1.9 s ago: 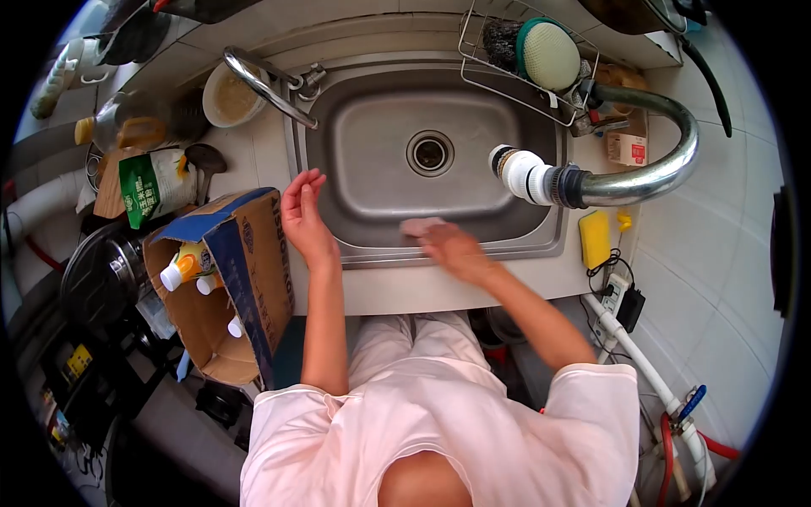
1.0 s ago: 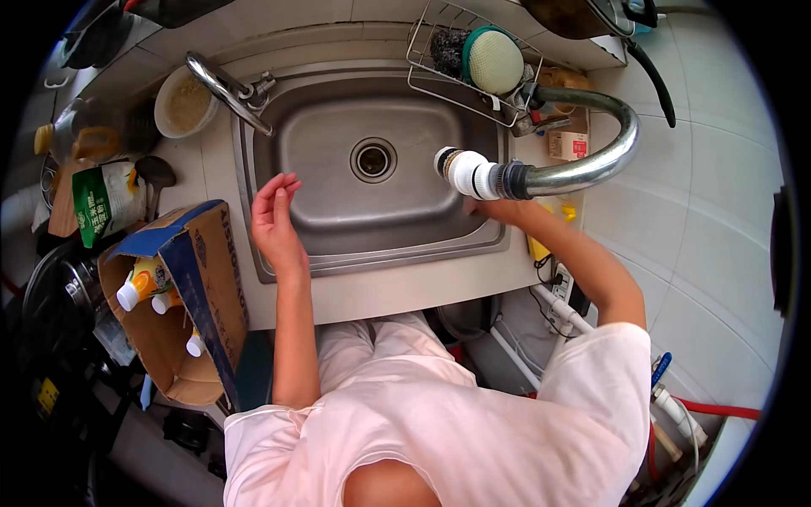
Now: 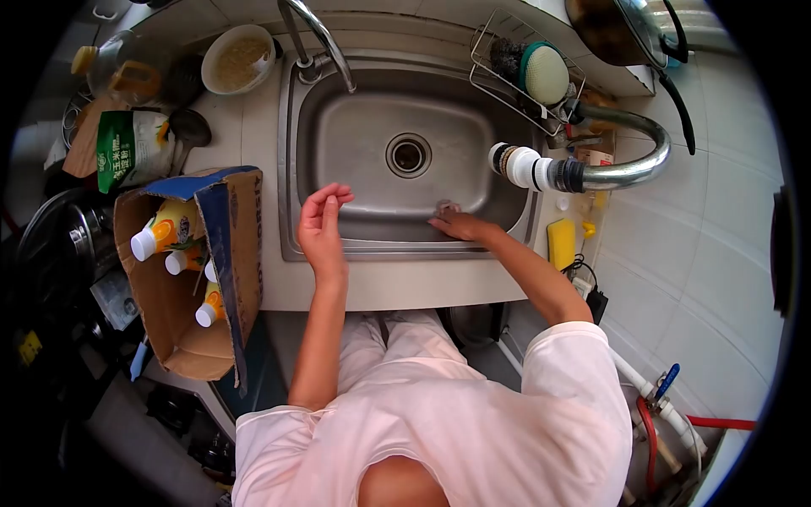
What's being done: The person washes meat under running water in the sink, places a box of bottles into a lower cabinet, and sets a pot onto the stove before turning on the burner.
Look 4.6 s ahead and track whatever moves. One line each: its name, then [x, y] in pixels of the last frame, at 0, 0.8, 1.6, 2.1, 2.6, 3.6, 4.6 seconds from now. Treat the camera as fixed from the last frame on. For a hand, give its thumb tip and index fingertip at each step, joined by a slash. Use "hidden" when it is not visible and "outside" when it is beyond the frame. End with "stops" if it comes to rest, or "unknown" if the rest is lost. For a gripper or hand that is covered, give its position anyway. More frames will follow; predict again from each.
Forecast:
small pink rag-like piece: [447, 210] [459, 174] [482, 139] [329, 122] [481, 110] [408, 176] [458, 201]
left hand: [334, 196]/[338, 185] [345, 189]/[350, 180] [350, 193]/[355, 186] [351, 189]/[356, 181] [350, 181]/[354, 173] [377, 161]/[378, 153] [458, 172]/[463, 162]
right hand: [433, 223]/[436, 221] [451, 201]/[456, 170] [480, 174]/[487, 151] [353, 136]/[342, 129] [469, 113]/[473, 104] [415, 181]/[417, 182] [469, 167]/[459, 162]

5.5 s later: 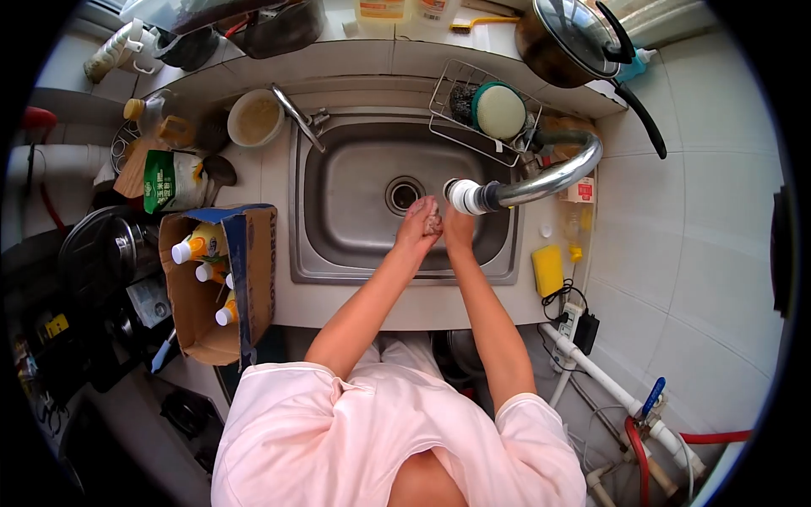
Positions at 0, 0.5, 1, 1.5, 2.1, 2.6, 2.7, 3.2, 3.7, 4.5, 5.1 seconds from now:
small pink rag-like piece: [433, 222] [430, 196] [444, 187] [442, 173] [443, 180] [450, 174] [452, 178] [440, 177] [424, 185] [436, 182] [427, 189]
left hand: [425, 195]/[433, 197] [417, 169]/[421, 179] [431, 160]/[438, 171] [444, 158]/[438, 157] [436, 165]/[436, 158] [446, 162]/[443, 152] [445, 170]/[445, 160] [434, 160]/[437, 154] [423, 173]/[427, 167] [432, 167]/[437, 163] [423, 174]/[430, 176]
right hand: [451, 197]/[457, 182] [551, 166]/[564, 152] [550, 177]/[562, 164] [461, 169]/[457, 162] [441, 168]/[437, 162] [445, 170]/[443, 160] [447, 161]/[445, 151] [441, 173]/[439, 162] [424, 179]/[425, 166] [429, 180]/[441, 163] [466, 191]/[469, 186]

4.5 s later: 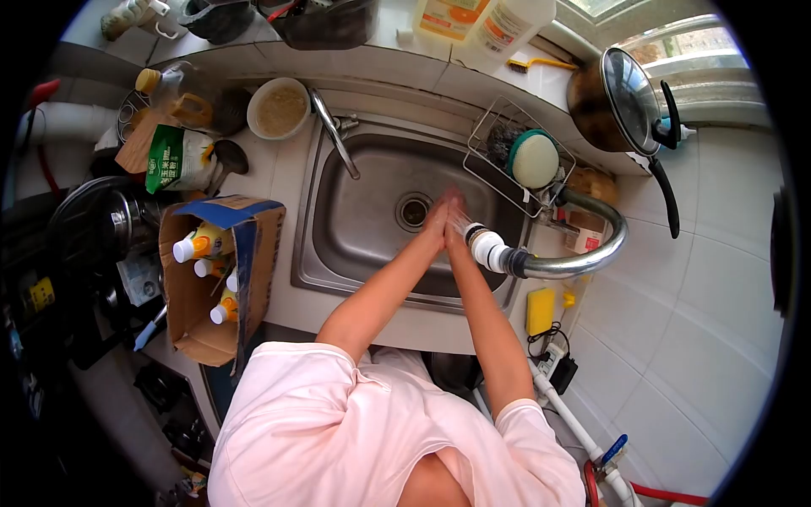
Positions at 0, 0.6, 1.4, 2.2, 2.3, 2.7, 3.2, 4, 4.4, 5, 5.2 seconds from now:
small pink rag-like piece: [452, 210] [438, 210] [457, 215] [429, 216] [435, 214] [440, 215] [429, 212] [447, 213] [447, 206] [460, 216] [459, 210]
left hand: [452, 195]/[456, 191] [438, 194]/[444, 198] [447, 192]/[452, 192] [421, 199]/[426, 200] [429, 194]/[437, 194] [432, 198]/[436, 198] [412, 220]/[409, 209] [444, 213]/[443, 199] [423, 225]/[423, 213] [458, 202]/[462, 196] [459, 187]/[463, 182]
right hand: [446, 207]/[461, 191] [479, 223]/[482, 218] [460, 206]/[460, 199] [427, 214]/[430, 201] [437, 213]/[439, 201] [450, 213]/[455, 203] [433, 194]/[429, 198] [443, 196]/[441, 192] [452, 179]/[444, 192] [456, 198]/[457, 184] [461, 211]/[459, 195]

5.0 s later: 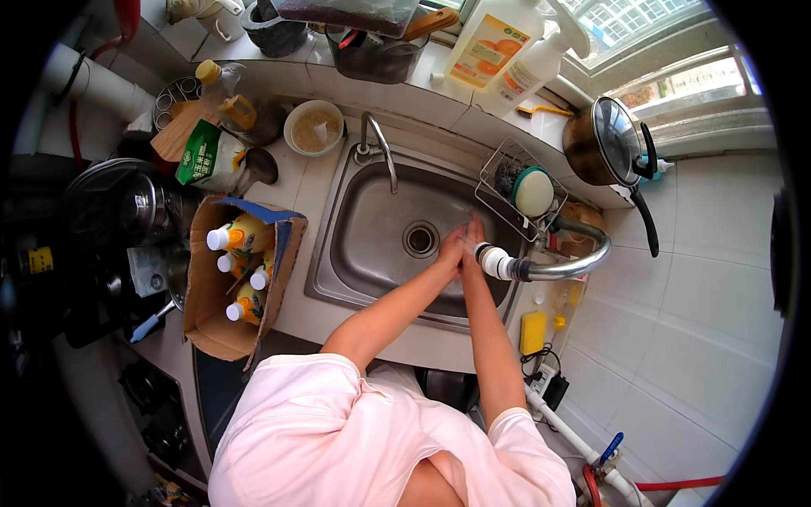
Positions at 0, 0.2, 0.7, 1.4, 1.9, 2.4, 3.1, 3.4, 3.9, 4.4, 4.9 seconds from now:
small pink rag-like piece: [466, 241] [465, 235] [474, 236] [464, 242] [451, 235] [462, 245] [460, 243] [463, 243] [449, 240] [437, 234] [432, 237]
left hand: [464, 228]/[468, 224] [466, 215]/[469, 212] [475, 216]/[474, 213] [462, 230]/[464, 224] [451, 218]/[455, 216] [456, 226]/[458, 223] [454, 225]/[457, 221] [453, 217]/[458, 222] [431, 229]/[430, 232] [428, 226]/[428, 227] [427, 221]/[430, 220]
right hand: [466, 223]/[465, 212] [469, 234]/[467, 221] [482, 235]/[477, 226] [465, 223]/[466, 213] [452, 242]/[459, 226] [472, 234]/[486, 225] [481, 254]/[486, 246] [465, 249]/[472, 237] [461, 236]/[463, 234] [452, 220]/[439, 221] [437, 236]/[439, 229]

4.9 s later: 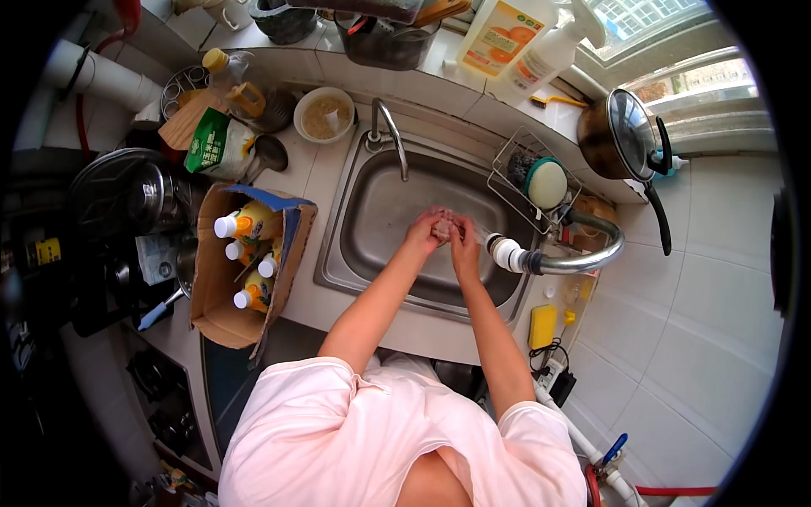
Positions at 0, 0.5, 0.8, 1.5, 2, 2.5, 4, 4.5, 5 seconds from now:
small pink rag-like piece: [444, 227] [456, 231] [463, 227] [436, 221] [465, 230] [468, 232] [414, 247] [464, 227] [456, 227]
left hand: [438, 210]/[441, 210] [436, 196]/[441, 213] [449, 197]/[451, 202] [406, 208]/[405, 210] [460, 206]/[465, 210] [451, 203]/[453, 211] [360, 213]/[364, 208] [457, 223]/[452, 216] [448, 208]/[446, 205]
right hand: [448, 226]/[450, 219] [463, 231]/[461, 232] [471, 236]/[466, 235] [446, 226]/[450, 216] [465, 237]/[471, 223] [476, 238]/[473, 241] [408, 230]/[411, 249] [474, 220]/[469, 215] [463, 226]/[463, 225]

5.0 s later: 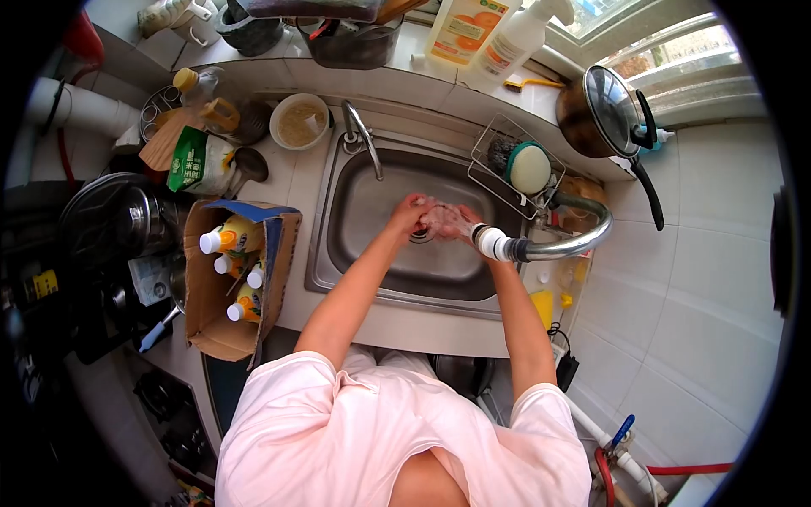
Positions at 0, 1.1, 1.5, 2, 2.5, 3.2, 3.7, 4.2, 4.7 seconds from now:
small pink rag-like piece: [441, 221] [432, 215] [457, 223] [450, 237] [448, 225] [444, 227] [434, 228] [446, 257] [449, 273]
left hand: [432, 202]/[429, 200] [419, 211]/[417, 203] [457, 237]/[461, 209] [459, 229]/[467, 232] [454, 227]/[455, 223] [452, 231]/[447, 222] [435, 217]/[438, 231] [453, 265]/[447, 269] [459, 267]/[453, 276]
right hand: [448, 219]/[448, 218] [442, 227]/[446, 216] [453, 216]/[456, 208] [460, 231]/[456, 215] [461, 222]/[463, 206] [479, 227]/[478, 223] [546, 233]/[557, 223] [460, 249]/[456, 247] [465, 278]/[467, 260]

